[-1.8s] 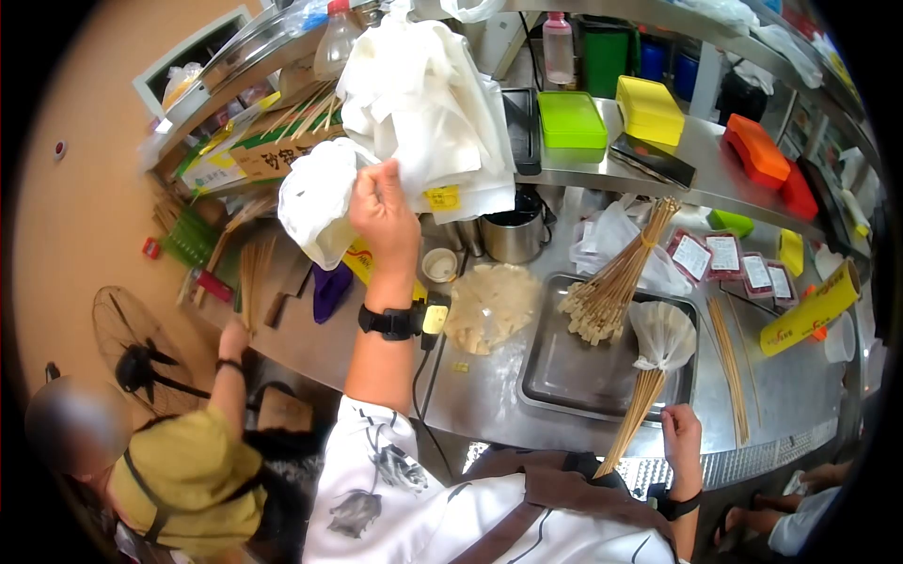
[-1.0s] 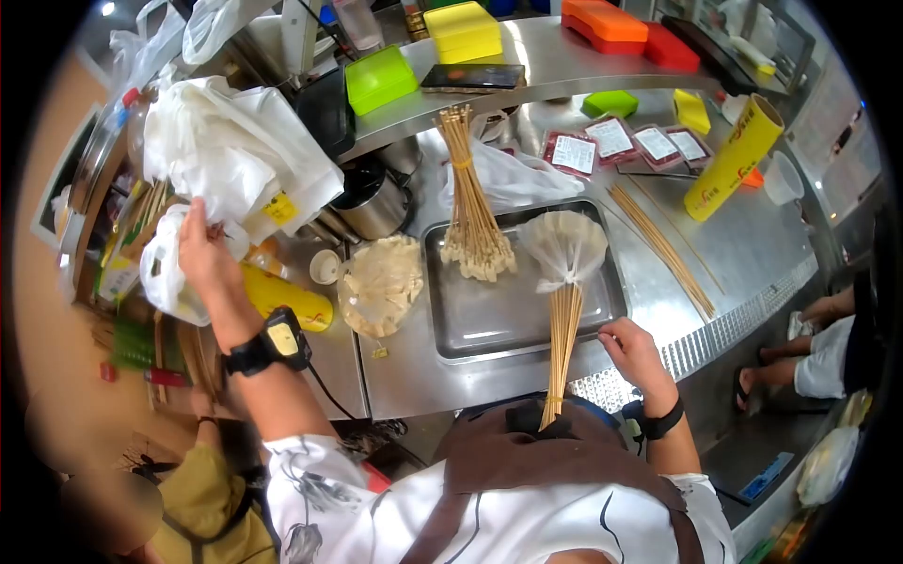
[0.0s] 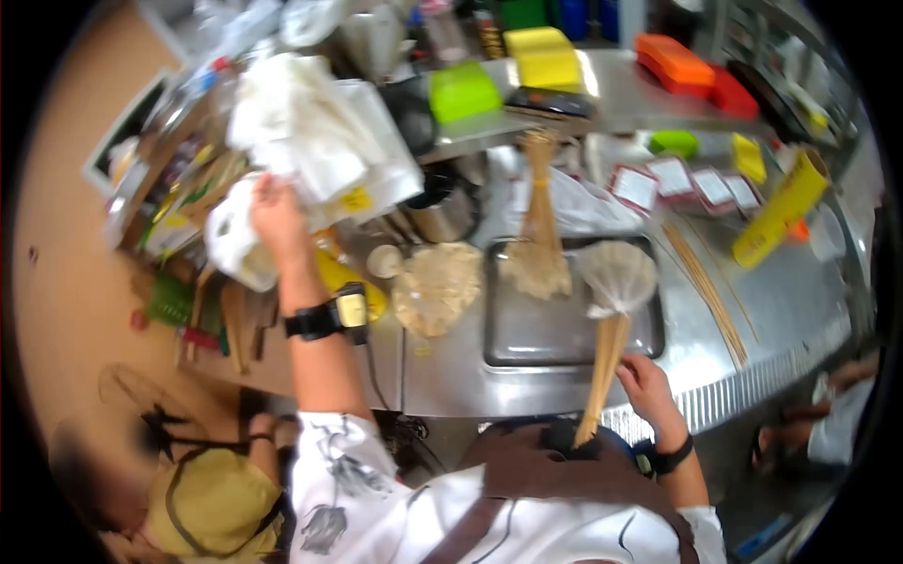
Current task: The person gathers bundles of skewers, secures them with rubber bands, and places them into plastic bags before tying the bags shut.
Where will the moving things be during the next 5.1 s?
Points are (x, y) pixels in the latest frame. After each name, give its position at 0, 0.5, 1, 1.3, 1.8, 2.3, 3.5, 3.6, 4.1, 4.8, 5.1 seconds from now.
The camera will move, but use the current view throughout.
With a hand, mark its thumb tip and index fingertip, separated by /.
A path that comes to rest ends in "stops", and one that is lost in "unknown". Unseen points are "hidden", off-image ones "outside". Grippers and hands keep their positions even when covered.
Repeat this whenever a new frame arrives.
translucent plastic bag: hidden hidden (299, 173) (296, 198) (438, 306) (490, 362) (543, 373) (546, 367) (546, 364) (537, 345) (546, 363)
left hand: (285, 176)/(270, 168) (272, 170)/(275, 166) (294, 188)/(291, 176) (298, 220)/(301, 210) (390, 334)/(413, 307) (471, 343)/(481, 326) (542, 368)/(543, 361) (537, 367)/(540, 363) (552, 367)/(539, 365) (454, 354)/(449, 345) (524, 391)/(516, 326)
right hand: (620, 368)/(622, 358) (619, 376)/(621, 365) (617, 374)/(619, 364) (625, 371)/(628, 360) (619, 343)/(619, 318) (578, 340)/(565, 340) (555, 370)/(551, 354) (556, 372)/(557, 346) (550, 373)/(564, 373) (626, 311)/(633, 311) (579, 315)/(584, 309)

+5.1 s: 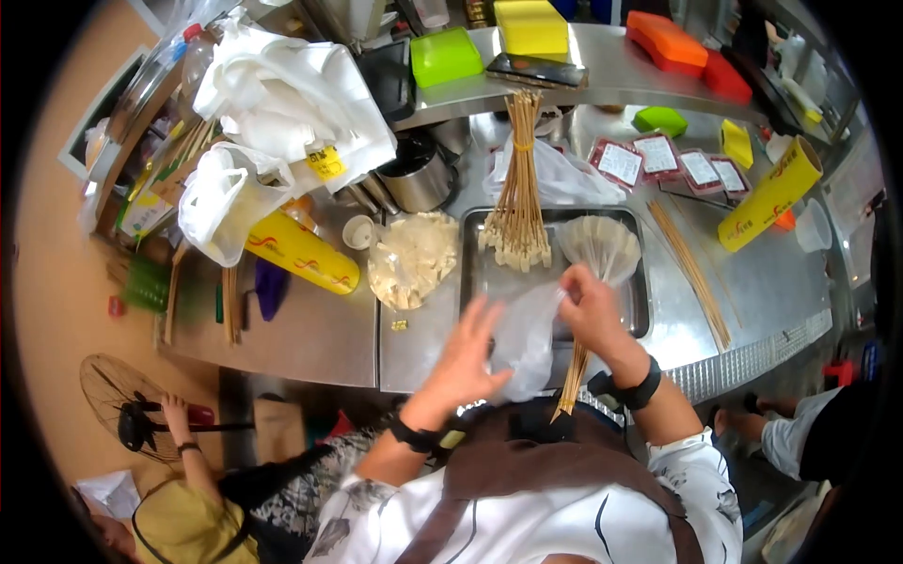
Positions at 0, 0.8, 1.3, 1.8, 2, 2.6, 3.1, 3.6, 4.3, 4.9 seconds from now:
translucent plastic bag: (526, 338) (513, 340) (483, 344) (441, 331) (428, 327) (497, 259) (519, 235) (520, 226) (497, 237) (510, 232)
rubber-banded bundle of food skewers: (519, 190) (519, 190) (519, 190) (578, 218) (614, 240) (621, 283) (612, 319) (599, 311) (525, 328) (545, 310)
left hand: (504, 367)/(494, 299) (516, 380)/(500, 315) (463, 347)/(471, 332) (430, 336)/(430, 327) (425, 332)/(424, 323) (479, 268)/(482, 250) (528, 225)/(520, 214) (497, 188)/(516, 191) (471, 217)/(483, 218) (470, 248)/(455, 231)
right hand: (562, 289)/(567, 283) (522, 280)/(523, 271) (460, 212)/(427, 177) (612, 213)/(610, 205) (660, 241)/(657, 234) (670, 369)/(665, 349) (668, 397)/(660, 359) (652, 395)/(639, 363) (606, 386)/(590, 368) (603, 393)/(588, 366)

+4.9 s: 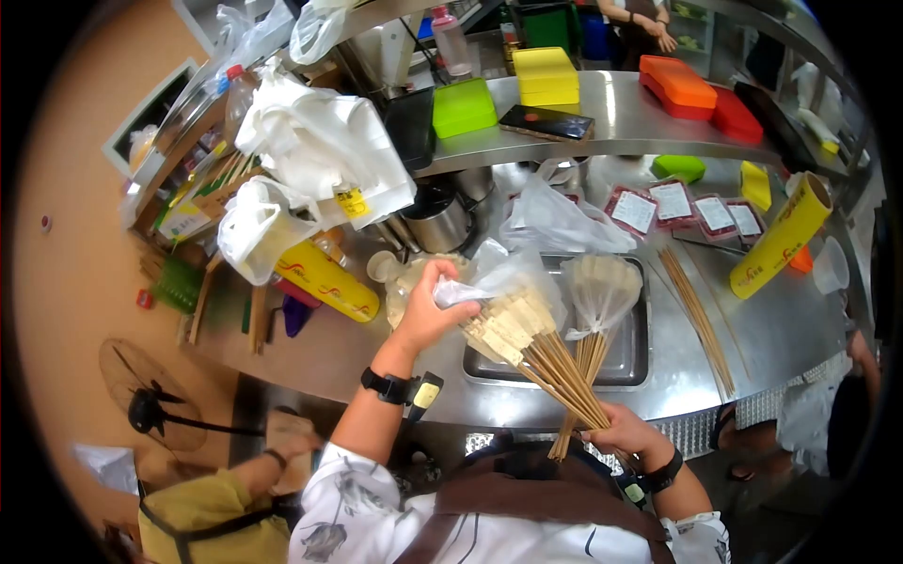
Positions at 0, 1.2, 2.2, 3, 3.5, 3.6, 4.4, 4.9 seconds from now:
translucent plastic bag: (501, 279) (526, 292) (545, 233) (489, 267) (507, 233) (499, 233) (508, 280) (546, 317)
rubber-banded bundle of food skewers: (539, 352) (557, 343) (551, 303) (547, 331) (512, 300) (506, 322) (511, 341) (543, 370)
left hand: (462, 291)/(453, 275) (473, 293)/(479, 291) (501, 305)/(464, 269) (406, 282)/(406, 257) (525, 327)/(499, 292) (518, 327)/(495, 295) (517, 337)/(500, 318) (515, 377)/(518, 380)
right hand: (584, 434)/(574, 408) (575, 429)/(572, 412) (553, 391)/(574, 360) (564, 417)/(576, 381) (515, 404)/(538, 365) (524, 398)/(549, 353) (577, 364)/(577, 359) (556, 393)/(558, 393)

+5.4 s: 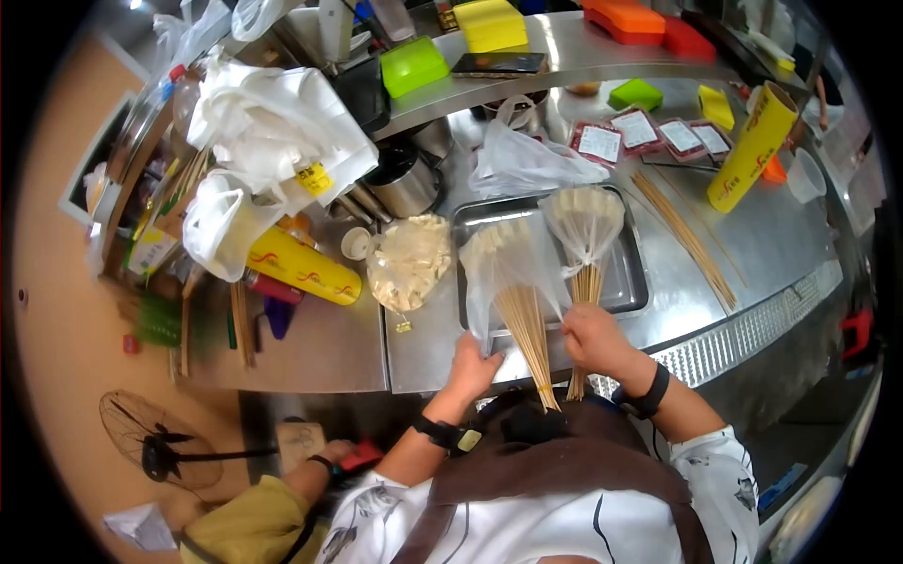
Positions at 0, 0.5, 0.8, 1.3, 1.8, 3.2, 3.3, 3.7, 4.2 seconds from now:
translucent plastic bag: (508, 268) (498, 252) (492, 251) (499, 244) (514, 240) (501, 233) (501, 235) (507, 249) (517, 244)
left hand: (504, 348)/(492, 336) (519, 321)/(525, 294) (525, 305)/(516, 258) (514, 268)/(525, 281) (516, 280)/(519, 274) (488, 265)/(498, 270) (485, 256)/(497, 266) (479, 261)/(486, 277) (518, 288)/(522, 274)
right hand: (572, 332)/(572, 332) (541, 321)/(540, 312) (528, 311)/(524, 303) (525, 276)/(513, 265) (535, 282)/(539, 279) (525, 254)/(521, 258) (523, 249)/(520, 257) (534, 252)/(537, 262) (515, 276)/(507, 275)

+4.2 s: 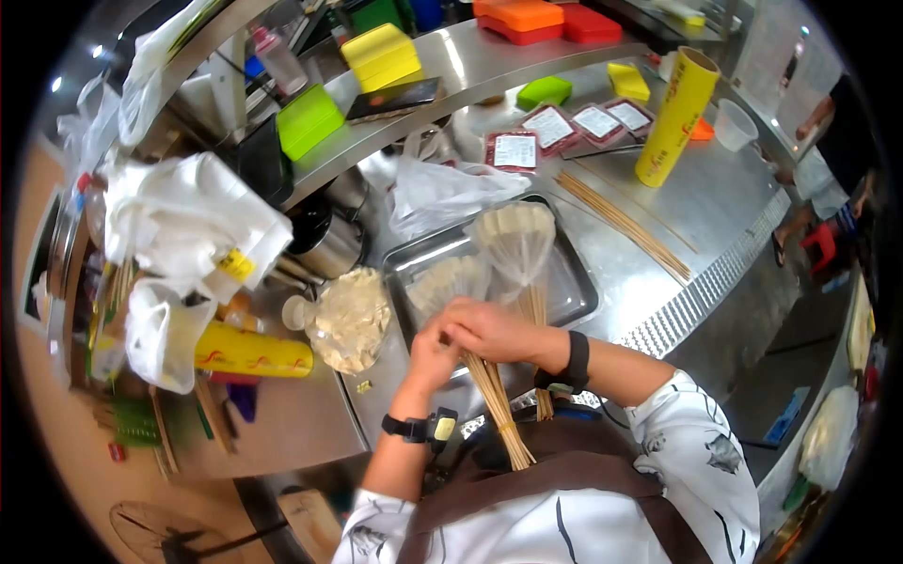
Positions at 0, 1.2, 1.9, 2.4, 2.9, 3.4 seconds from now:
translucent plastic bag: (449, 286) (447, 290) (460, 291) (463, 272) (459, 270) (475, 269)
rubber-banded bundle of food skewers: (480, 360) (479, 360) (478, 350) (482, 329) (493, 320) (526, 304)
bundle of food skewers in a knotted bag: (531, 296) (531, 296) (531, 296) (531, 296) (534, 298) (560, 281)
bunch of bare bamboo skewers: (622, 223) (622, 223) (622, 223) (608, 208) (614, 240) (618, 241)
left hand: (461, 329)/(462, 314) (460, 323)/(460, 322) (460, 353)/(448, 337) (500, 354)/(506, 351) (535, 353)/(515, 343) (579, 326)/(576, 323)
right hand: (453, 324)/(446, 324) (466, 312)/(457, 308) (528, 276)/(526, 255) (649, 248)/(661, 221) (652, 299)/(655, 292) (658, 315)/(660, 292)

